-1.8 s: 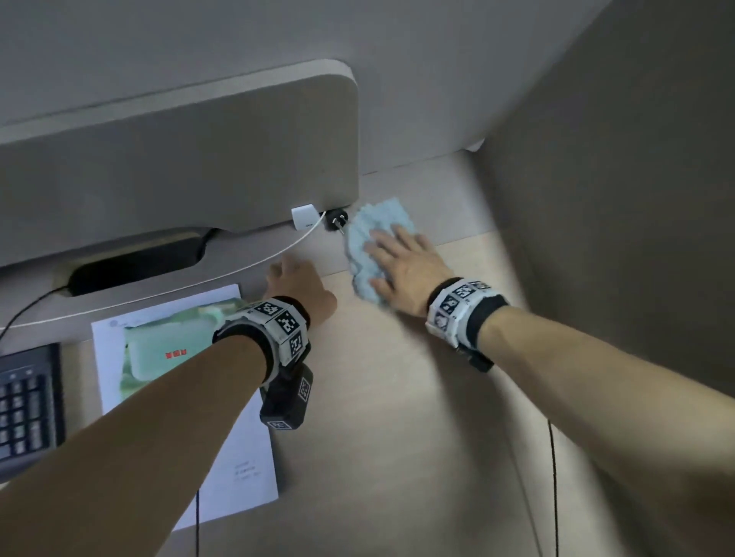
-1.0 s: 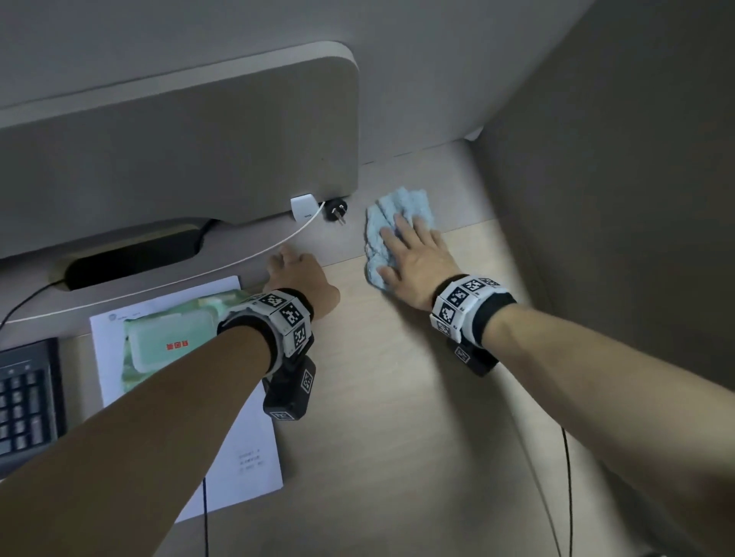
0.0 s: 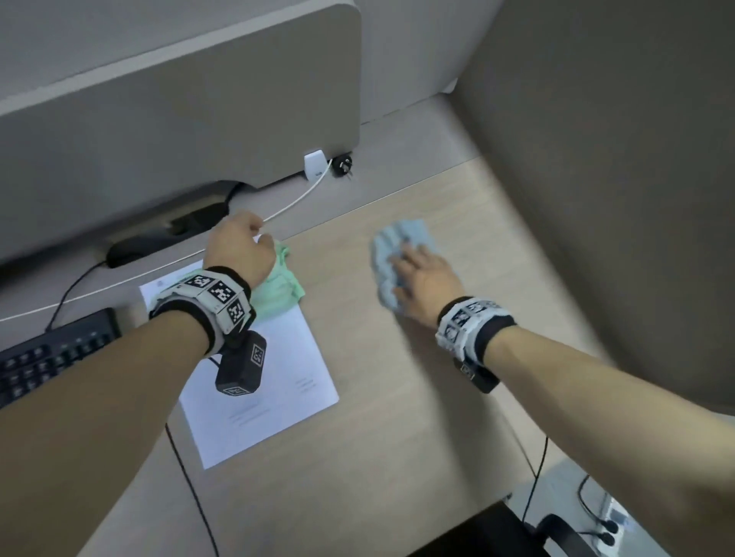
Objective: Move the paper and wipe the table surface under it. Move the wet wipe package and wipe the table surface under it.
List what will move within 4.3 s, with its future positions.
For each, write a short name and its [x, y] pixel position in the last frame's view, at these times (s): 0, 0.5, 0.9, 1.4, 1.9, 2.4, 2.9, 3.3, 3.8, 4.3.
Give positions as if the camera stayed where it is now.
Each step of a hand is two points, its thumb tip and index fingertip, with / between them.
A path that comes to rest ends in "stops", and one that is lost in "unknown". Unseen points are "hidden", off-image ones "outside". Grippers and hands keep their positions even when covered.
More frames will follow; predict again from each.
light blue cloth: [397, 258] [343, 338] [351, 291] stops
green wet wipe package: [273, 289] [244, 287] [242, 281] [419, 182] [425, 131] [430, 124] [433, 130] stops
white printed paper sheets: [258, 373] [258, 373] [258, 373] [258, 373] [258, 373] [258, 373] [242, 344] [244, 351] [244, 357] [267, 259]
left hand: [260, 233]/[259, 224] [198, 285]/[180, 296] [207, 277]/[206, 292] [398, 191]/[387, 193] [421, 160]/[410, 140] [276, 221]/[281, 229] [159, 345]/[156, 364] [174, 340]/[174, 349] [189, 346]/[186, 338] [235, 255]/[257, 225]
right hand: [394, 294]/[391, 263] [312, 277]/[330, 289] [256, 261]/[271, 259] [445, 149]/[440, 152] [460, 112]/[457, 104] [405, 142]/[409, 135] [275, 294]/[288, 301] [281, 308]/[286, 311] [277, 316]/[285, 311] [341, 269]/[333, 258]

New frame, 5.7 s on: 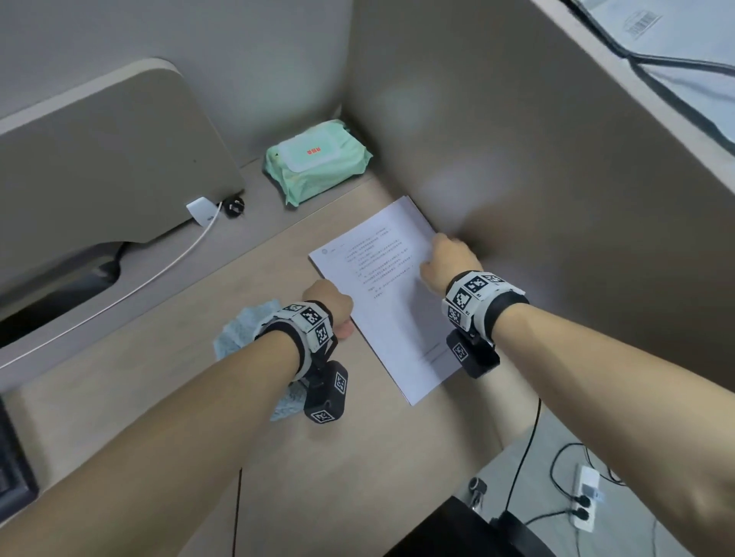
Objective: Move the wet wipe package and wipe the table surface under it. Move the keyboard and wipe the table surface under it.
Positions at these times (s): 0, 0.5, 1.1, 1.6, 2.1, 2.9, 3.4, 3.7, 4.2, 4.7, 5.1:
light blue cloth: [247, 333] [247, 333] [281, 276] [248, 281] [245, 240] [132, 364] [90, 443] [228, 367] [196, 404] outside outside
white printed paper sheets: [397, 296] [415, 289] stops
black keyboard: [14, 465] [14, 465] [14, 465] [14, 465] [14, 465] [14, 465] [14, 465] [14, 465] [14, 465] [14, 465] [65, 410]
left hand: [344, 305]/[347, 312] [238, 292]/[244, 300] [118, 401]/[121, 362] [113, 411]/[118, 360] [120, 414]/[119, 359] outside/[18, 403] outside outside outside outside outside
right hand: [434, 264]/[437, 252] [314, 308]/[320, 295] [280, 335]/[271, 293] [256, 333]/[240, 295] [248, 290]/[237, 251] [148, 418]/[101, 387] [94, 496]/[68, 455] [195, 403]/[222, 365] [159, 460]/[186, 411] outside outside

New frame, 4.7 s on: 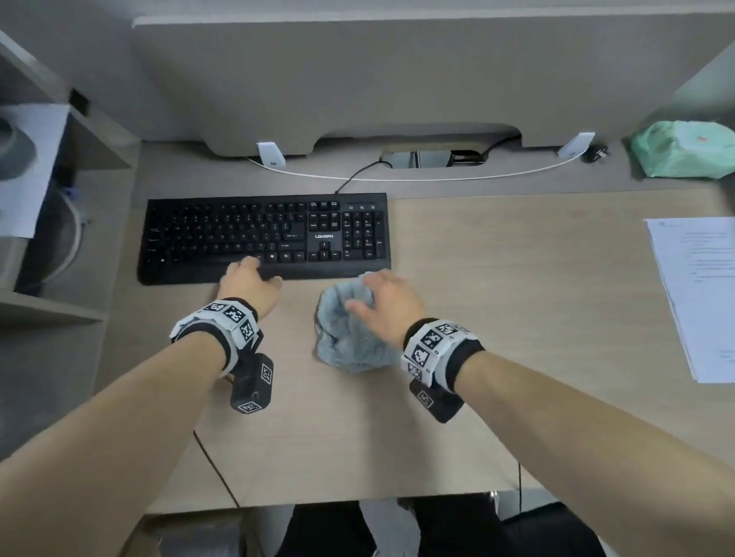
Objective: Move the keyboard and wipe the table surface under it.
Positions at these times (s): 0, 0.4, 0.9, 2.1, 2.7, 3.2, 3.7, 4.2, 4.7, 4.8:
light blue cloth: [348, 327] [362, 314] [362, 314] [362, 314] [362, 314] [351, 313] [415, 219] [444, 193] [439, 187] [439, 185]
black keyboard: [264, 238] [277, 240] [302, 241] [552, 257] [606, 249] stops
left hand: [279, 279]/[259, 266] [180, 241]/[156, 247] [204, 219]/[177, 245] [524, 231]/[504, 249] [368, 236]/[360, 245] [280, 294]/[256, 276] [289, 291]/[257, 273] [288, 292]/[255, 273] [281, 294]/[255, 273] [282, 295]/[255, 273]
right hand: [350, 301]/[362, 289] [365, 229]/[385, 227] [396, 207]/[407, 221] outside [481, 226]/[484, 217] [340, 353]/[340, 320] [389, 268]/[395, 237] [417, 225]/[422, 205] [429, 227]/[425, 197] [422, 212]/[424, 186]

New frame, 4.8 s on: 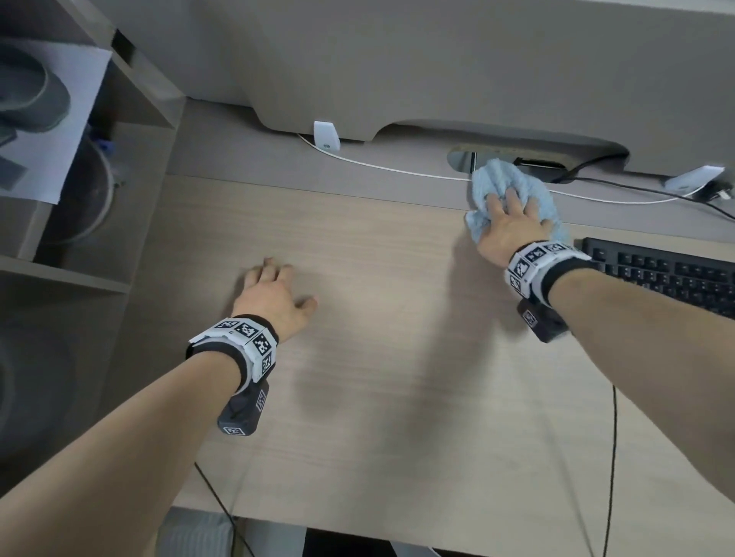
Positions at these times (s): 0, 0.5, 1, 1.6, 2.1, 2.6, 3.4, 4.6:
light blue cloth: [509, 198] [483, 198] [328, 266] [303, 257] [246, 205] [212, 195] [294, 170] [205, 249]
left hand: [312, 298]/[287, 266] [303, 300]/[289, 265] [272, 308]/[284, 266] [186, 277]/[183, 239] [184, 280]/[186, 238] [183, 284]/[189, 242] [181, 282]/[188, 238] [127, 437]/[113, 400]
right hand: [484, 229]/[492, 197] [461, 237]/[461, 210] [338, 318]/[319, 290] [294, 302]/[291, 272] [241, 249]/[236, 218] [212, 237]/[206, 208] [267, 213]/[274, 182] [194, 304]/[195, 272]

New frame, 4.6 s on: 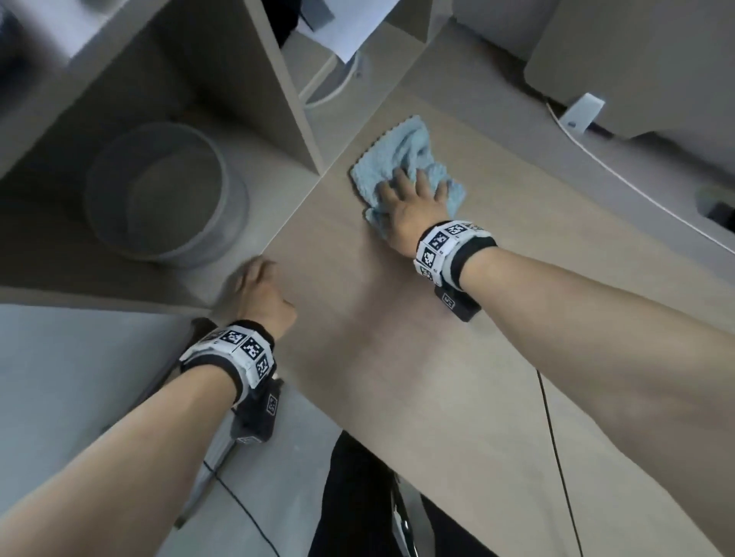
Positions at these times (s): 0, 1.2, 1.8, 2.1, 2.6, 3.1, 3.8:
light blue cloth: [402, 170] [362, 304] hidden hidden hidden [345, 314] [345, 314]
black keyboard: outside outside outside outside outside [601, 245] [534, 201]
left hand: [276, 301]/[272, 263] [384, 313]/[389, 294] outside outside outside/[726, 332] [520, 157]/[478, 170] [453, 120]/[441, 117]
right hand: [378, 215]/[386, 187] [494, 338]/[509, 318] outside outside outside outside [666, 239]/[675, 279]

